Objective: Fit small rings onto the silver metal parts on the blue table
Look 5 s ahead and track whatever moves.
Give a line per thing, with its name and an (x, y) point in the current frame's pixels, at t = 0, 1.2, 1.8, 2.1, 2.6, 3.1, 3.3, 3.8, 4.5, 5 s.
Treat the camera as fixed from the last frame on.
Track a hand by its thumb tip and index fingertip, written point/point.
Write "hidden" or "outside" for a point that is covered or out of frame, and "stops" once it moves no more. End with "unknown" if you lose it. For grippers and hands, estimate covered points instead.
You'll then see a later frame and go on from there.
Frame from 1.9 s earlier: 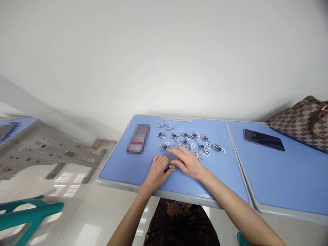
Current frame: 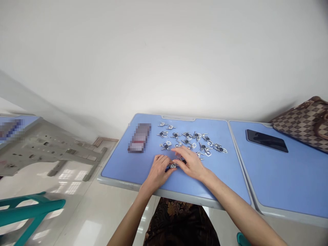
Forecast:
right hand: (177, 159)/(171, 150) (180, 158)/(174, 144) (180, 155)/(176, 156) (175, 160)/(170, 154) (174, 160)/(170, 157) (173, 162)/(167, 158) (172, 164)/(165, 159) (172, 163)/(167, 158) (173, 161)/(165, 154) (171, 162)/(165, 155)

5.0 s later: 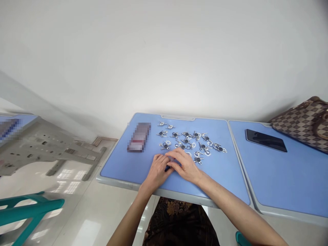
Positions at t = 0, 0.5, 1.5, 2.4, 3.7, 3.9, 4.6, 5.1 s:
right hand: (171, 162)/(165, 154) (173, 159)/(165, 151) (178, 153)/(175, 143) (178, 158)/(171, 152) (178, 163)/(177, 164) (178, 163)/(177, 164) (173, 152)/(174, 153) (178, 154)/(175, 155)

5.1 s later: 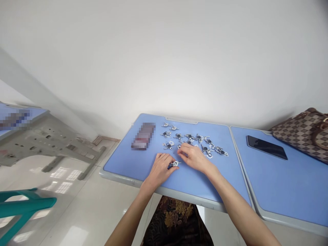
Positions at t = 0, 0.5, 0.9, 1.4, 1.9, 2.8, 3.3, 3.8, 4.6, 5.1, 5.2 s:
left hand: (178, 166)/(174, 164) (176, 165)/(173, 166) (175, 163)/(171, 167) (175, 166)/(175, 165) (176, 166)/(176, 164) (165, 154)/(165, 151) (170, 154)/(172, 150) (170, 154)/(172, 151) (176, 165)/(178, 163) stops
right hand: (180, 153)/(178, 154) (177, 165)/(176, 168) (176, 164)/(176, 166) (181, 153)/(179, 155) (176, 155)/(176, 156) (183, 160)/(183, 159) (181, 165)/(183, 165) (182, 163)/(182, 164) stops

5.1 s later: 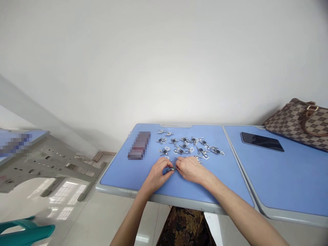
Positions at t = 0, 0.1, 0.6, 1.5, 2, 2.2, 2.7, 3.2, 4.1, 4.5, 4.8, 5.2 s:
silver metal part with dark center: (172, 169) (172, 169) (173, 169) (173, 168) (173, 168) (173, 169) (173, 169) (174, 168) (173, 169) (172, 168) (175, 160) (174, 161)
left hand: (172, 170)/(173, 169) (172, 171)/(173, 169) (170, 170)/(172, 171) (169, 157)/(172, 159) (169, 157)/(173, 156) (169, 157)/(171, 157) (174, 171)/(172, 172) (162, 159)/(161, 164) (159, 156)/(159, 165) (164, 159)/(164, 162) (164, 160)/(165, 159) (169, 163)/(170, 162)
right hand: (178, 167)/(179, 168) (179, 167)/(179, 168) (179, 166)/(180, 168) (180, 166)/(180, 167) (180, 166)/(180, 168) (180, 166)/(180, 168) (180, 166)/(180, 168) (180, 166)/(182, 168) (180, 167)/(181, 169) (178, 166)/(178, 168) (181, 160)/(180, 161) (180, 161)/(180, 162)

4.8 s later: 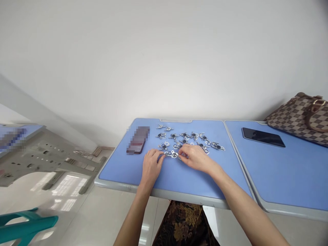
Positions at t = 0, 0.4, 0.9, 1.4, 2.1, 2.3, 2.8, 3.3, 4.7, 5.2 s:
silver metal part with dark center: (174, 155) (173, 156) (173, 156) (183, 159) stops
silver metal part with prongs: (168, 128) (168, 128) (168, 128) (168, 128) (168, 128) (168, 128) (168, 128) (168, 128) (175, 169) (176, 169)
left hand: (163, 155)/(164, 154) (168, 158)/(170, 157) (168, 159)/(170, 160) (166, 151)/(166, 154) (166, 153)/(167, 155) (165, 154)/(167, 155) (158, 152)/(156, 157) (160, 131)/(166, 130) (176, 174)/(176, 162) (176, 174)/(176, 165)
right hand: (181, 155)/(180, 157) (180, 156)/(179, 157) (179, 156)/(179, 156) (182, 148)/(180, 145) (184, 145)/(182, 144) (185, 144)/(183, 143) (189, 140)/(186, 140) (202, 132)/(199, 132) (189, 139)/(188, 143) (178, 152)/(175, 151)

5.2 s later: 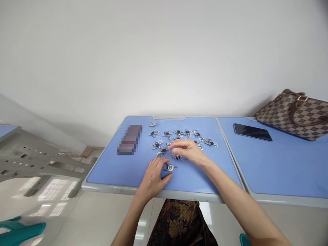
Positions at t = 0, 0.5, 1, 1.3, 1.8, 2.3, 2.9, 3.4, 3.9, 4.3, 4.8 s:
right hand: (171, 151)/(168, 150) (169, 154)/(166, 156) (169, 158)/(164, 160) (168, 160)/(169, 162) (172, 157)/(165, 158) (171, 157)/(164, 145) (168, 160)/(162, 157) (170, 159)/(162, 154) (170, 159)/(162, 154) stops

